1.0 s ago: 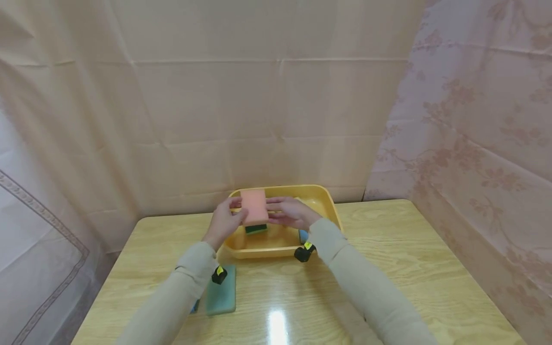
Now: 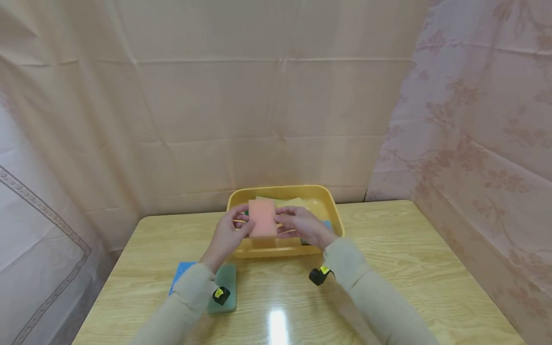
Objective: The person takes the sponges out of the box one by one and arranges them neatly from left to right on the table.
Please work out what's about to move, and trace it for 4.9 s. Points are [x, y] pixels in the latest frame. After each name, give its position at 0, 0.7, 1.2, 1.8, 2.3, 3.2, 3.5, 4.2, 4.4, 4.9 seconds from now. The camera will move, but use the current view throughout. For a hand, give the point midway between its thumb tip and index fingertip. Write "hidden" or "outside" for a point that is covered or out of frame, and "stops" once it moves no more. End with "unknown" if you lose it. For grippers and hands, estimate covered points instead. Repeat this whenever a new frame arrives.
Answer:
pink sponge: [262, 218] [261, 237] [261, 249] [260, 262] [257, 273] [254, 281] [255, 283] stops
left hand: [253, 214] [252, 233] [251, 245] [250, 258] [247, 269] [245, 278] stops
right hand: [275, 216] [275, 232] [274, 243] [272, 256] [268, 267] [265, 277] [265, 279] stops

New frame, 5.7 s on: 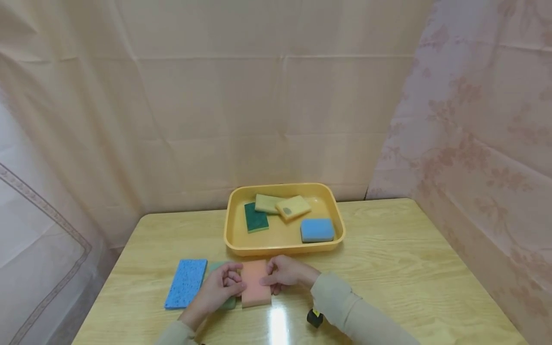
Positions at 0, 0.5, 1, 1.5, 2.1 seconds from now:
left hand: [245, 275] [245, 275] [251, 276] [273, 270] [303, 255]
right hand: [266, 280] [269, 279] [282, 274] [298, 258] [317, 226]

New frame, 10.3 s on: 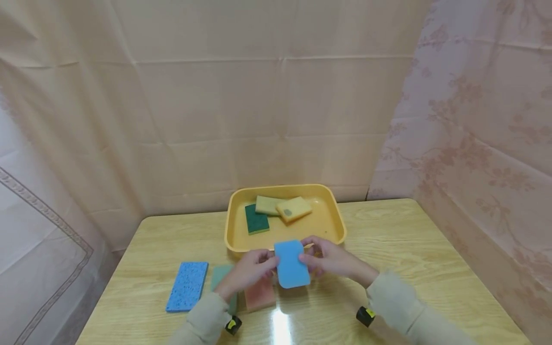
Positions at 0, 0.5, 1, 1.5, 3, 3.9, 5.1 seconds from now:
smooth blue sponge with rounded corners: [292, 264] [291, 275] [293, 280] [294, 282] [291, 285] stops
left hand: [279, 262] [281, 272] [284, 277] [281, 283] [279, 282] [280, 280] [285, 248]
right hand: [300, 252] [299, 266] [301, 270] [301, 274] [302, 277] [306, 275] [305, 224]

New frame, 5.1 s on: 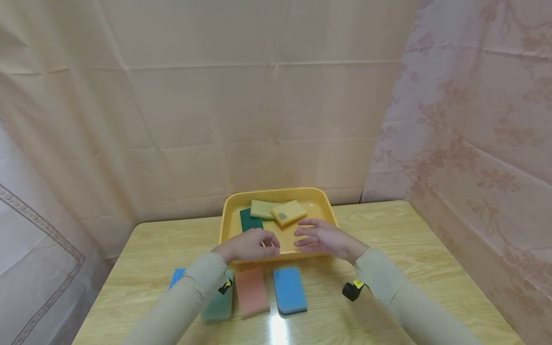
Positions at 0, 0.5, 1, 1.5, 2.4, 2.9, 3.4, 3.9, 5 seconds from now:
left hand: [280, 251] [272, 222] [271, 213] [276, 206] [277, 206] [277, 206] [277, 207] [277, 206] [285, 208]
right hand: [300, 227] [303, 207] [307, 213] [301, 211] [298, 211] [296, 212] [295, 211] [294, 212] [300, 208]

